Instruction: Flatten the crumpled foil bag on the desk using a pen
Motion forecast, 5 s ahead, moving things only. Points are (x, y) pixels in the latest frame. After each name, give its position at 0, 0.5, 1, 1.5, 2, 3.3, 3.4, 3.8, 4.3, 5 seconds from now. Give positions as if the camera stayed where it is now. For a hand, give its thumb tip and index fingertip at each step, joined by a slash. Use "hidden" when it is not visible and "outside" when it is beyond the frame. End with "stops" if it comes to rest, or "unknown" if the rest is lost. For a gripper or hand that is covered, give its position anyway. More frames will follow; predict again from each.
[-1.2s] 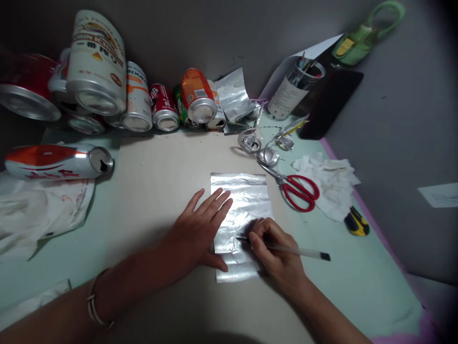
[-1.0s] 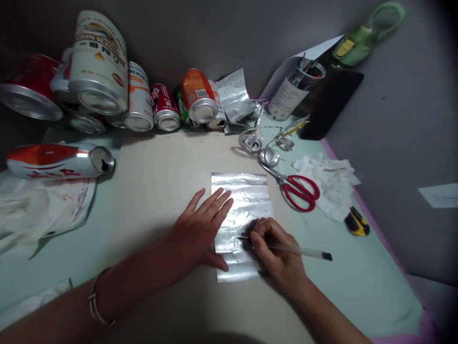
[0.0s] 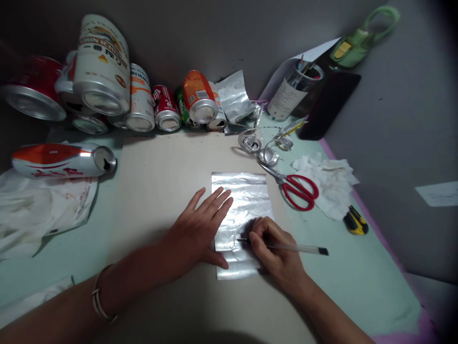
clear pen with black ends: (284, 247) (284, 246) (286, 244) (283, 247) (283, 248) (283, 247) (283, 247) (287, 236) (283, 247) (281, 247)

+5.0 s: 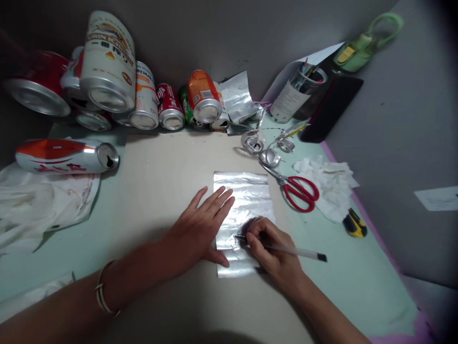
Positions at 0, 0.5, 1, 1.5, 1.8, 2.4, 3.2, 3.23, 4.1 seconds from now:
clear pen with black ends: (283, 247) (284, 248) (284, 248) (280, 250) (282, 250) (282, 250) (280, 250) (280, 250) (289, 226)
right hand: (248, 233)/(256, 244) (249, 234)/(256, 246) (248, 234)/(258, 248) (244, 234)/(251, 243) (247, 234)/(254, 246) (247, 235)/(255, 248) (244, 235)/(251, 247) (245, 234)/(251, 247) (290, 210)/(290, 225)

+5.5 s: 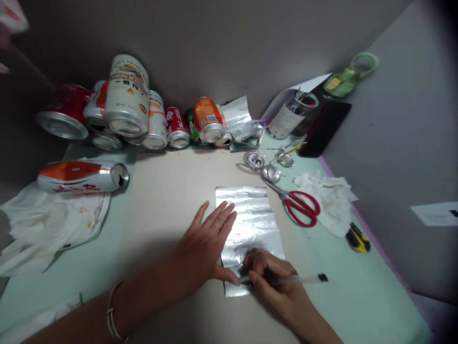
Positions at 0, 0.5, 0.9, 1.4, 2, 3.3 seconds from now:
clear pen with black ends: (284, 280) (285, 260) (291, 247) (291, 278) (291, 280) (293, 283)
left hand: (243, 289)/(235, 216) (240, 265)/(233, 219) (237, 262)/(246, 239) (243, 261)/(246, 231) stops
right hand: (249, 269)/(261, 288) (266, 246)/(264, 256) (289, 233)/(285, 242) (255, 252)/(257, 267) (254, 253)/(256, 266) (256, 253)/(259, 269)

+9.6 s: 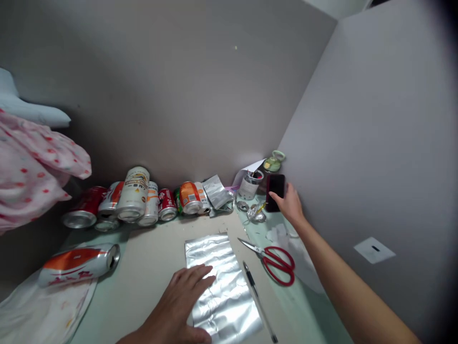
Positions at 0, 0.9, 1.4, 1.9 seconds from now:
black smartphone: (275, 192) (292, 231) stops
left hand: outside/(214, 279) (210, 342)/(214, 278) (210, 325)/(215, 279) (210, 332)/(215, 279)
right hand: (272, 191)/(279, 183) (285, 225)/(289, 220) unknown

